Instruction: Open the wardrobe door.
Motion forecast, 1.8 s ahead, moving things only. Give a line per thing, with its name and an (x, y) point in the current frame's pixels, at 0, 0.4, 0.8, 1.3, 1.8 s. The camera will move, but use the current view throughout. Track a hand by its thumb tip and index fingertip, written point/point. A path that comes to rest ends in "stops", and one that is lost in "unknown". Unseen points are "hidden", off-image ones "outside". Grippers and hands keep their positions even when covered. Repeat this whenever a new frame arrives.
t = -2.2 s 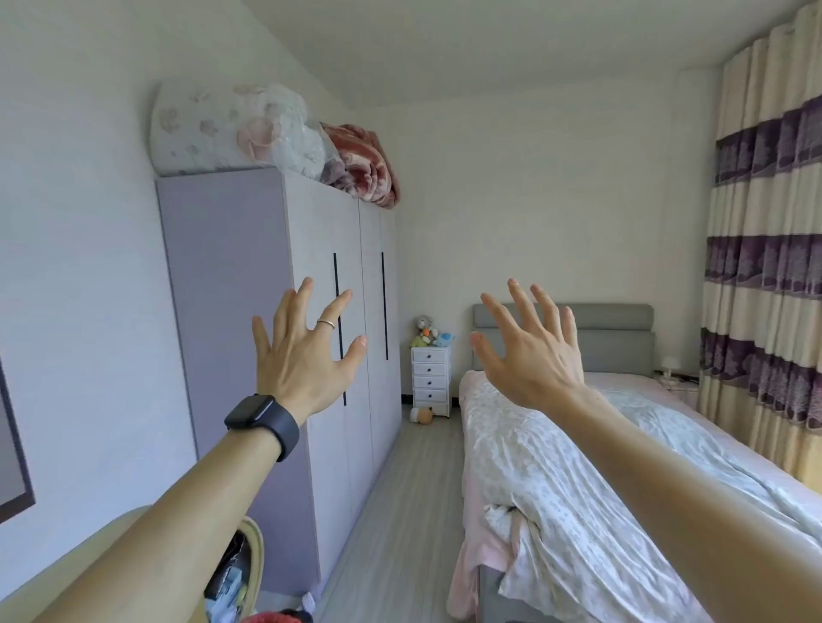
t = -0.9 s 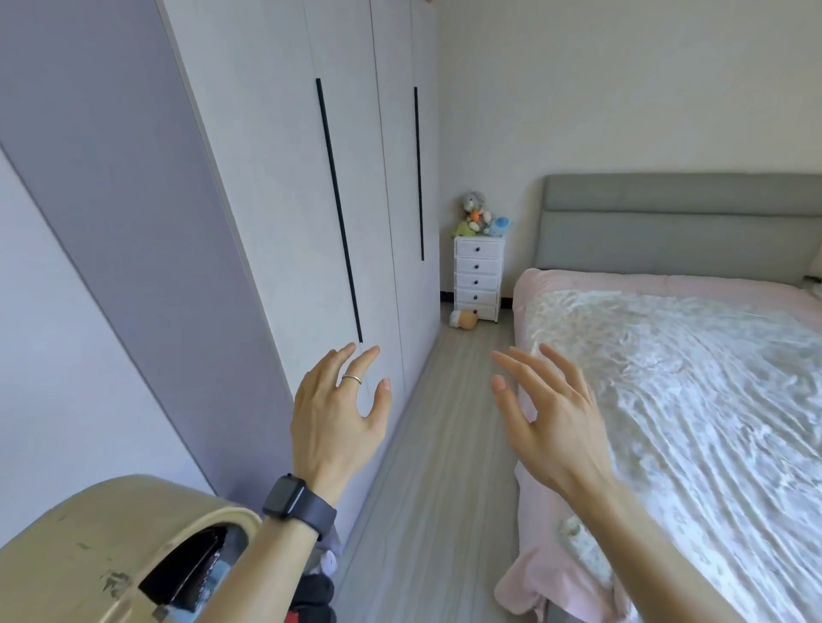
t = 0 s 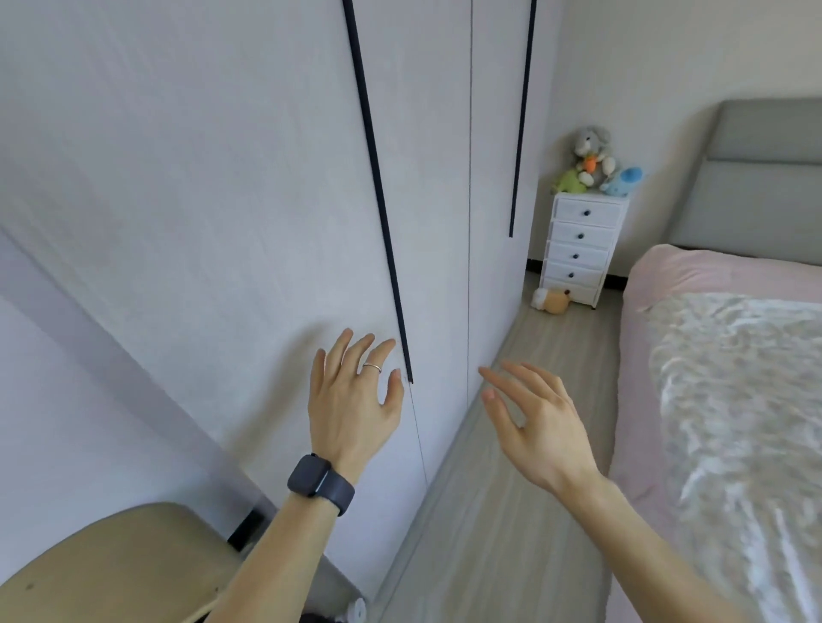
wardrobe door with long black handle: (263, 257) (263, 257) (263, 257) (143, 189) (199, 205)
left hand: (389, 370)/(384, 343) (381, 246)/(362, 211) (383, 190)/(348, 173) (372, 193)/(361, 197) (394, 199)/(385, 203)
right hand: (490, 394)/(482, 372) (445, 251)/(432, 235) (393, 155)/(388, 112) (380, 166)/(381, 122) (395, 166)/(384, 126)

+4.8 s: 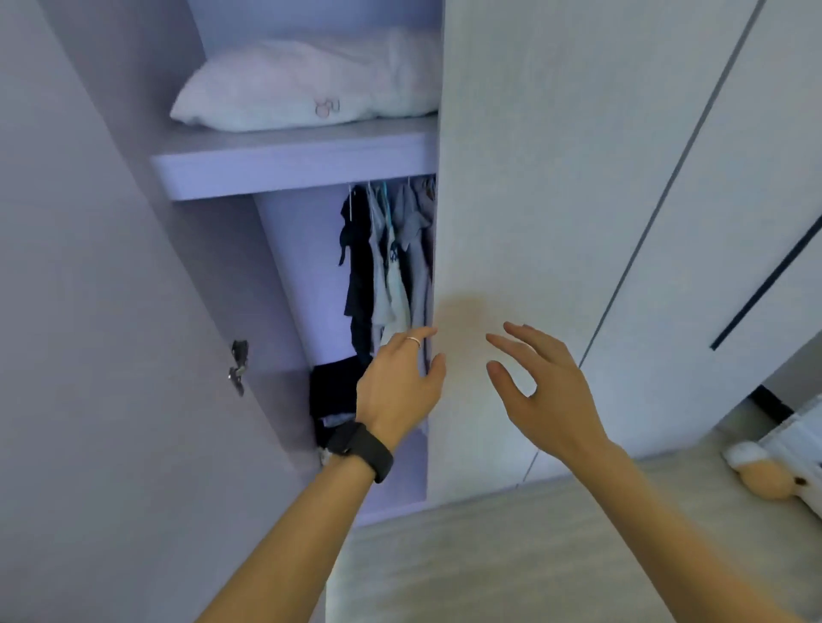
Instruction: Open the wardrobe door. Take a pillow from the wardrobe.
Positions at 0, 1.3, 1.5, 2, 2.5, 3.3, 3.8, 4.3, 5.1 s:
plain wardrobe door without handle: (539, 231) (567, 163) (605, 225) (753, 234) (786, 185) (748, 17) stops
pale pink pillow with strawberry patch: (334, 83) (334, 83) (334, 83) (334, 83) (334, 83) (334, 83) (395, 60) (432, 63) (496, 154)
left hand: (440, 351)/(434, 324) (476, 233)/(481, 229) (522, 293)/(551, 267) (705, 380)/outside (763, 407)/outside (459, 123)/(467, 71) (388, 99)/(383, 47) (386, 90)/(378, 70) (390, 125)/(328, 98)
right hand: (493, 365)/(489, 336) (496, 279)/(518, 238) (529, 367)/(553, 326) (751, 426)/(788, 392) outside (552, 155)/(559, 128) (502, 101)/(511, 51) (520, 106)/(522, 75) (465, 203)/(457, 187)

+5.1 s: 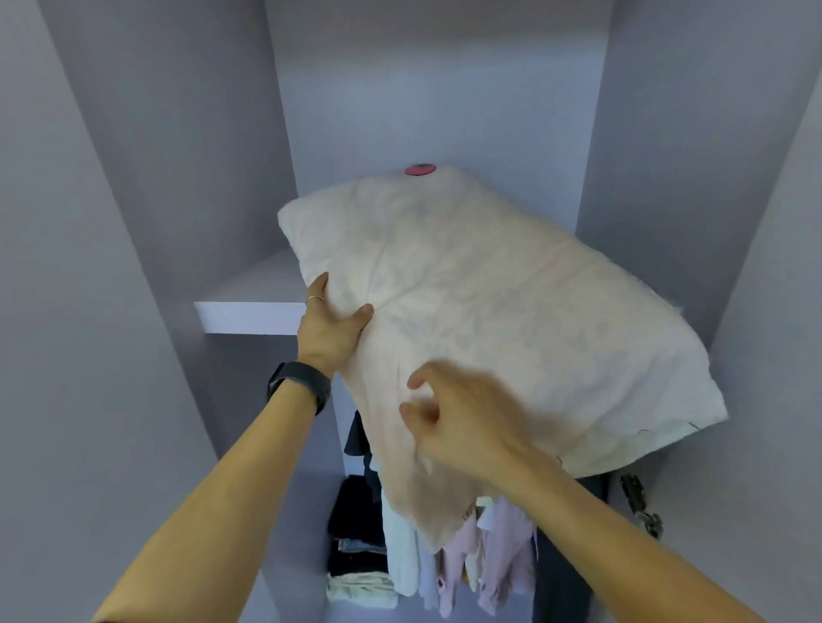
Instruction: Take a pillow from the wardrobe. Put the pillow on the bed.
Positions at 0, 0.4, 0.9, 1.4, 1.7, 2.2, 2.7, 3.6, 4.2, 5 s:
pale pink pillow with strawberry patch: (488, 334) (431, 358) (399, 294) (374, 448) outside outside outside hidden hidden hidden
left hand: (370, 303)/(325, 275) (346, 329)/(305, 283) (359, 281)/(292, 251) (335, 427)/(271, 392) (320, 589)/(250, 556) outside unknown
right hand: (406, 400)/(409, 376) (459, 243)/(517, 215) (440, 301)/(513, 253) (427, 456)/(494, 407) (426, 612)/(477, 545) outside outside unknown

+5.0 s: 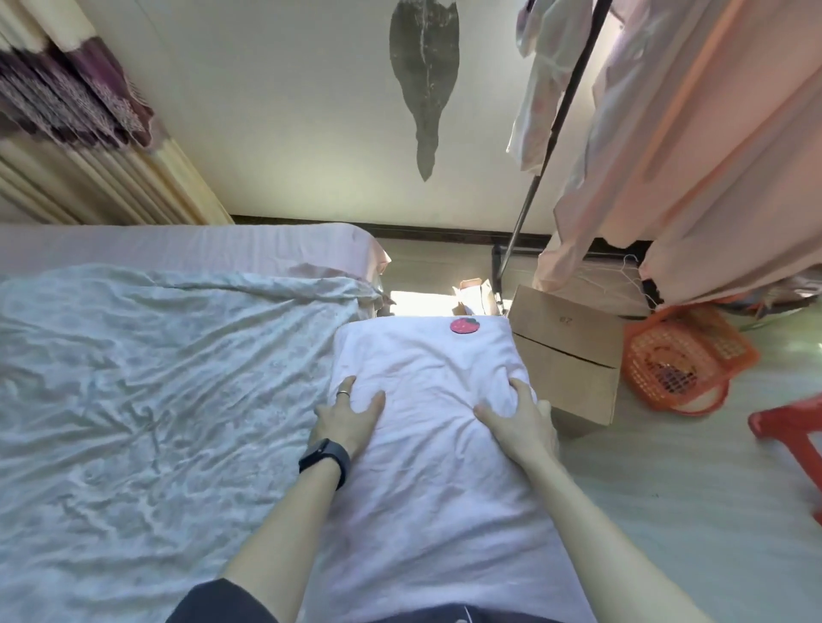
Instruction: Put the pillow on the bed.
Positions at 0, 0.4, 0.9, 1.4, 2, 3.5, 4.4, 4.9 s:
pale pink pillow with strawberry patch: (434, 450) (407, 279) (235, 91) (172, 49) (176, 80) outside outside outside
left hand: (380, 391)/(352, 376) (348, 220)/(321, 224) (155, 41)/(118, 47) outside/(51, 6) (92, 21)/(67, 46) outside outside outside
right hand: (476, 405)/(505, 382) (427, 213)/(446, 195) (229, 12)/outside outside outside outside outside outside

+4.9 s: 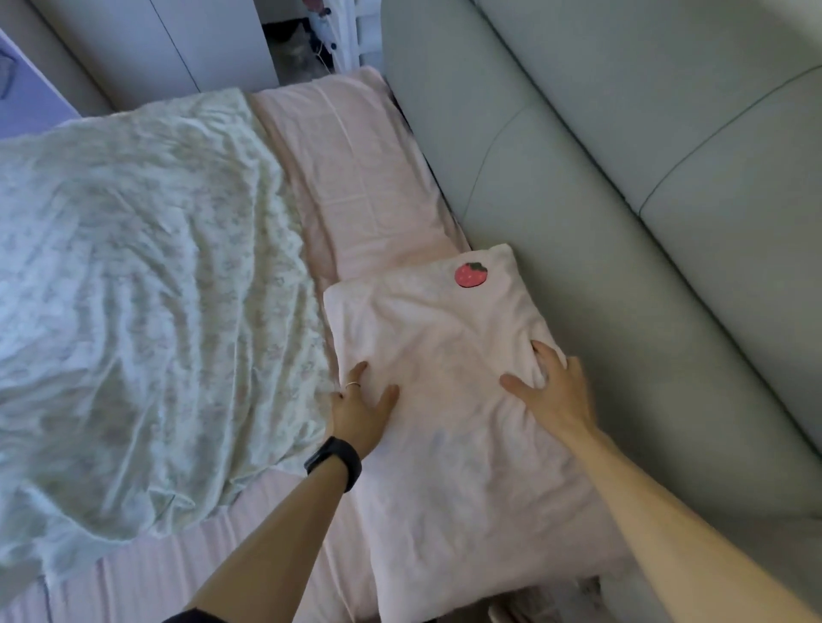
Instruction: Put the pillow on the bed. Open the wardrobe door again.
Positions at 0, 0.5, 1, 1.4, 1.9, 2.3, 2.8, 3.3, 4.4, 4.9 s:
pale pink pillow with strawberry patch: (456, 417) (448, 385) stops
left hand: (395, 383)/(363, 361) (435, 397)/(403, 364) (439, 409)/(410, 378) (428, 462)/(408, 418) (229, 592)/(231, 565) outside unknown
right hand: (503, 373)/(532, 342) (481, 400)/(498, 370) (473, 409)/(491, 384) (472, 442)/(493, 411) (305, 603)/(307, 572) outside unknown

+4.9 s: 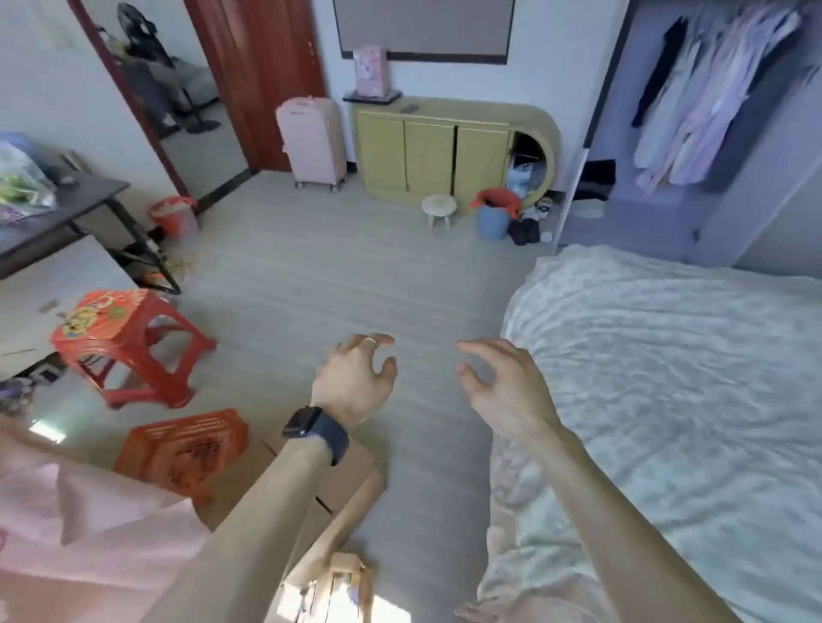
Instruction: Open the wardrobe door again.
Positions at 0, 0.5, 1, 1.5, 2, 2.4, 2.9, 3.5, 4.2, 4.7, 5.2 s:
left hand: (389, 358)/(389, 341) (424, 249)/(426, 239) (448, 109)/(446, 104) (476, 65)/(478, 62) (563, 69)/(567, 70) (607, 99)/(615, 100) (658, 109)/(667, 113) (740, 131)/(749, 136) outside outside outside
right hand: (461, 368)/(456, 351) (477, 260)/(475, 246) (483, 112)/(480, 104) (509, 71)/(505, 65) (597, 78)/(601, 72) (631, 112)/(637, 109) (655, 118)/(664, 120) (741, 133)/(752, 136) outside outside outside

